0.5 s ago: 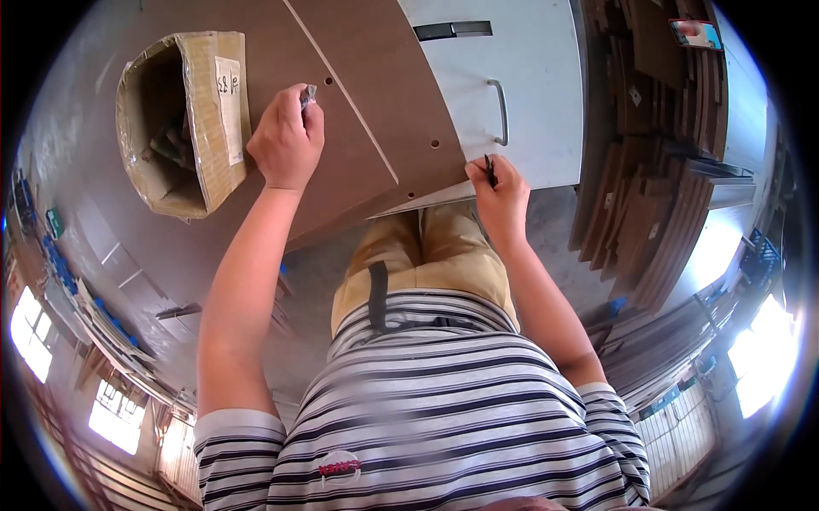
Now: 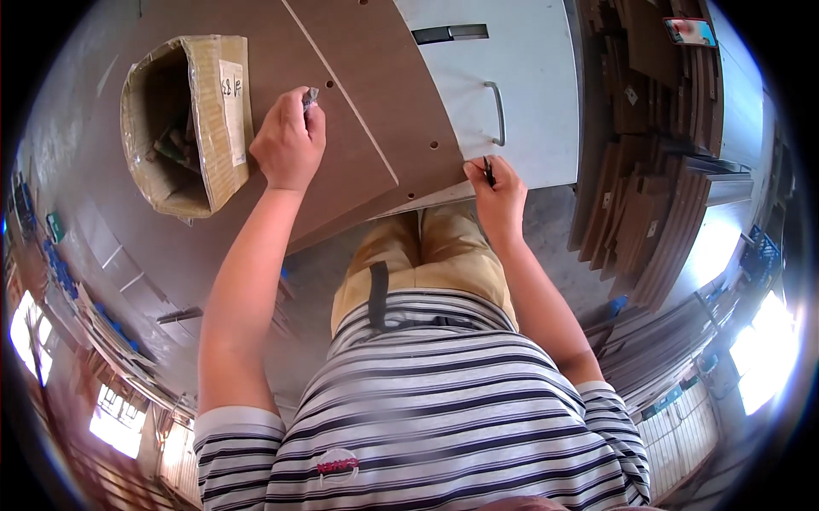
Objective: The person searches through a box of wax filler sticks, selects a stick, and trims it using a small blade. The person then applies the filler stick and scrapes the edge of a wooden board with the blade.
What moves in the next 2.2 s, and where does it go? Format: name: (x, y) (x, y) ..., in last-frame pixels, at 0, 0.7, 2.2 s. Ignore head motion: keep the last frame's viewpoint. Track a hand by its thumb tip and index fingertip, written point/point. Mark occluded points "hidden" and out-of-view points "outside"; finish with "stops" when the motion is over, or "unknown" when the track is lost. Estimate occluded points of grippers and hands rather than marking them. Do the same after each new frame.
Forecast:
small dark blade: (489, 171) (478, 148) (477, 162)
right hand: (469, 168)/(476, 171) (462, 140)/(468, 146) (458, 154)/(466, 155)

